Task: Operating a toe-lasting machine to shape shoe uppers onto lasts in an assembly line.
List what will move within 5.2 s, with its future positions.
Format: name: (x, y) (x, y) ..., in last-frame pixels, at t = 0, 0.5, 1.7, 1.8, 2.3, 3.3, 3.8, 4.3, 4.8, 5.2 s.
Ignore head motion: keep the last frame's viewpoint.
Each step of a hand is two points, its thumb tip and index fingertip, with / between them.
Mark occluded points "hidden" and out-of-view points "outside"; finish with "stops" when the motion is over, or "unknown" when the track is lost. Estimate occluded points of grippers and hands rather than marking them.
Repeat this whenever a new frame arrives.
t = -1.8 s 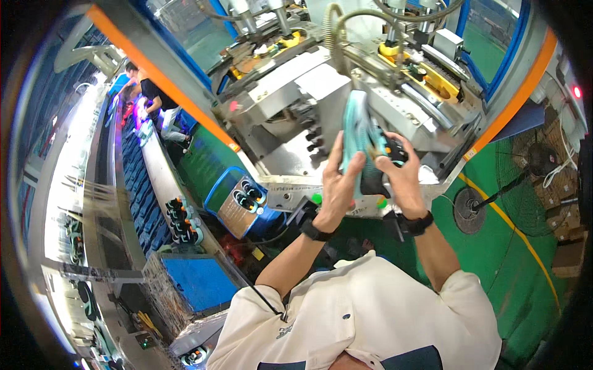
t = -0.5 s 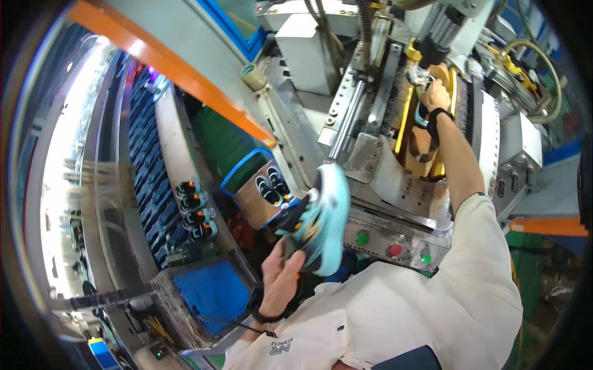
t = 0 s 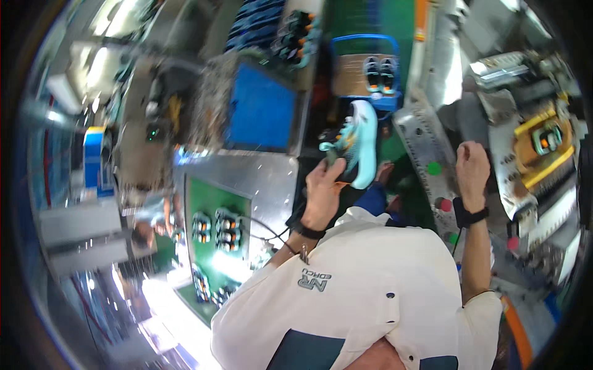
black and turquoise sneaker: (355, 145) (283, 192) (202, 209) stops
black and turquoise sneaker: hidden hidden (113, 120) (113, 122) (119, 150) (539, 290) (572, 214) (544, 144) (553, 143) hidden
black and turquoise sneaker: hidden hidden hidden hidden hidden (562, 179) (549, 162) (393, 82) (334, 142) (261, 194)
left hand: (338, 161)/(344, 155) (285, 198)/(288, 194) (211, 208)/(210, 213) (213, 206)/(212, 209) (159, 157)/(181, 129) (555, 182)/(548, 167) (542, 153)/(540, 154) (370, 101)/(374, 97) (323, 155)/(331, 150) (258, 198)/(263, 197)
right hand: (465, 146)/(468, 146) (450, 123)/(452, 117) (117, 115)/(115, 114) (117, 118)/(114, 116) (97, 107)/(96, 98) (529, 300)/(540, 302) (576, 220)/(577, 226) (555, 138)/(561, 148) (442, 137)/(444, 134) (416, 65)/(418, 58)

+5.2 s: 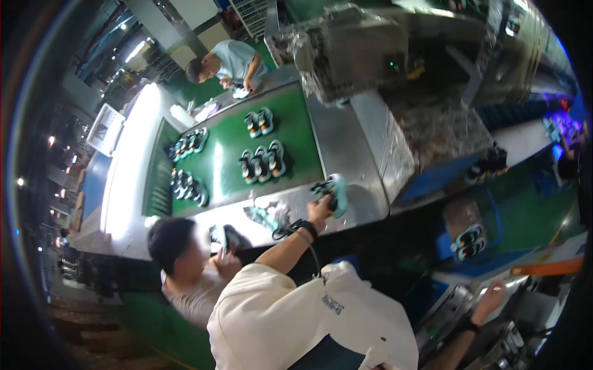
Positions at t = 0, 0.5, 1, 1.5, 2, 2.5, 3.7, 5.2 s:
black and turquoise sneaker: (333, 194) (300, 125) (283, 113) stops
black and turquoise sneaker: hidden hidden outside (445, 170) outside outside outside hidden
black and turquoise sneaker: hidden hidden hidden hidden hidden outside (475, 296) (298, 149)
left hand: (329, 194)/(331, 197) (294, 127)/(289, 135) (313, 138)/(308, 136) (427, 148)/(460, 166) outside outside (459, 299)/(461, 290) (305, 158)/(292, 155)

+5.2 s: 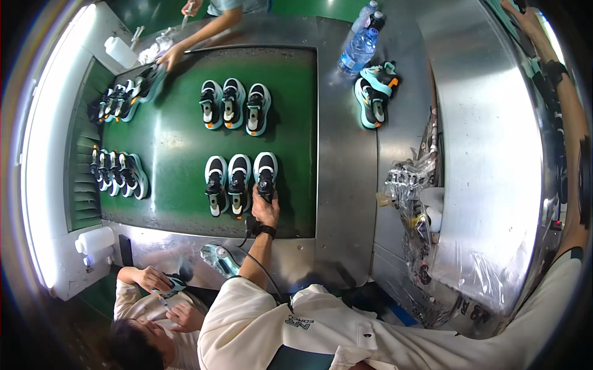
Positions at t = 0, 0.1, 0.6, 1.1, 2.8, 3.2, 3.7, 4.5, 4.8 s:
black and turquoise sneaker: hidden (513, 33) hidden outside outside outside hidden hidden hidden
black and turquoise sneaker: hidden hidden hidden hidden outside (397, 367) (311, 246) (285, 174) (304, 202)
left hand: (274, 192)/(256, 183) (273, 196)/(254, 187) (372, 269)/(374, 252) outside outside (387, 359)/(386, 354) (303, 241)/(298, 234) (289, 188)/(274, 176) (337, 232)/(328, 206)

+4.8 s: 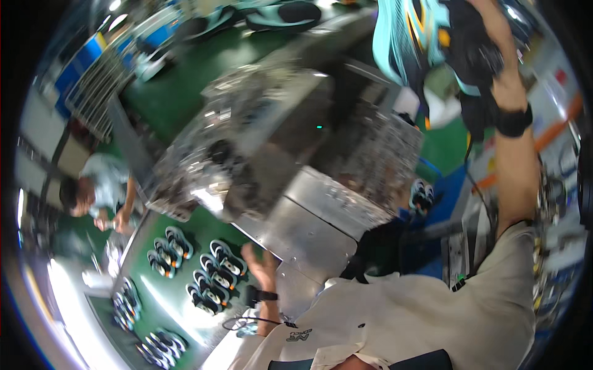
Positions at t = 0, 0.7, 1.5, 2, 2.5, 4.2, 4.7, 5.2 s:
black and turquoise sneaker: hidden hidden (510, 293) (506, 283) (469, 250) (194, 225) stops
black and turquoise sneaker: (426, 51) (511, 298) (497, 362) (512, 290) (513, 275) hidden hidden hidden
black and turquoise sneaker: hidden hidden hidden hidden hidden hidden (456, 246) (502, 324)
left hand: (266, 250)/(247, 244) (507, 294)/(506, 291) (506, 305)/(508, 291) (505, 278)/(503, 277) (469, 257)/(465, 251) (266, 225)/(266, 223) (432, 227)/(460, 242) (496, 331)/(504, 312)
right hand: outside (511, 318)/(516, 305) (496, 368)/(498, 369) (520, 287)/(519, 291) (513, 277)/(513, 277) (346, 6)/outside (477, 238)/(487, 219) (493, 333)/(502, 330)

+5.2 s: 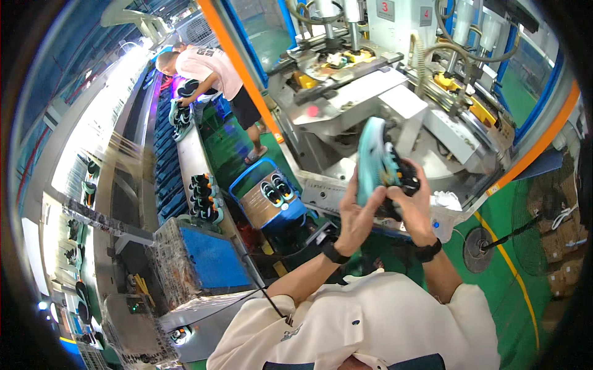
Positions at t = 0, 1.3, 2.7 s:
black and turquoise sneaker: hidden (358, 130) (251, 340)
black and turquoise sneaker: (383, 168) (400, 103) hidden
left hand: (382, 189)/(363, 163) (346, 140)/(344, 141) (251, 342)/(254, 341)
right hand: (390, 188)/(403, 160) (402, 92)/(408, 91) (157, 182)/(157, 178)

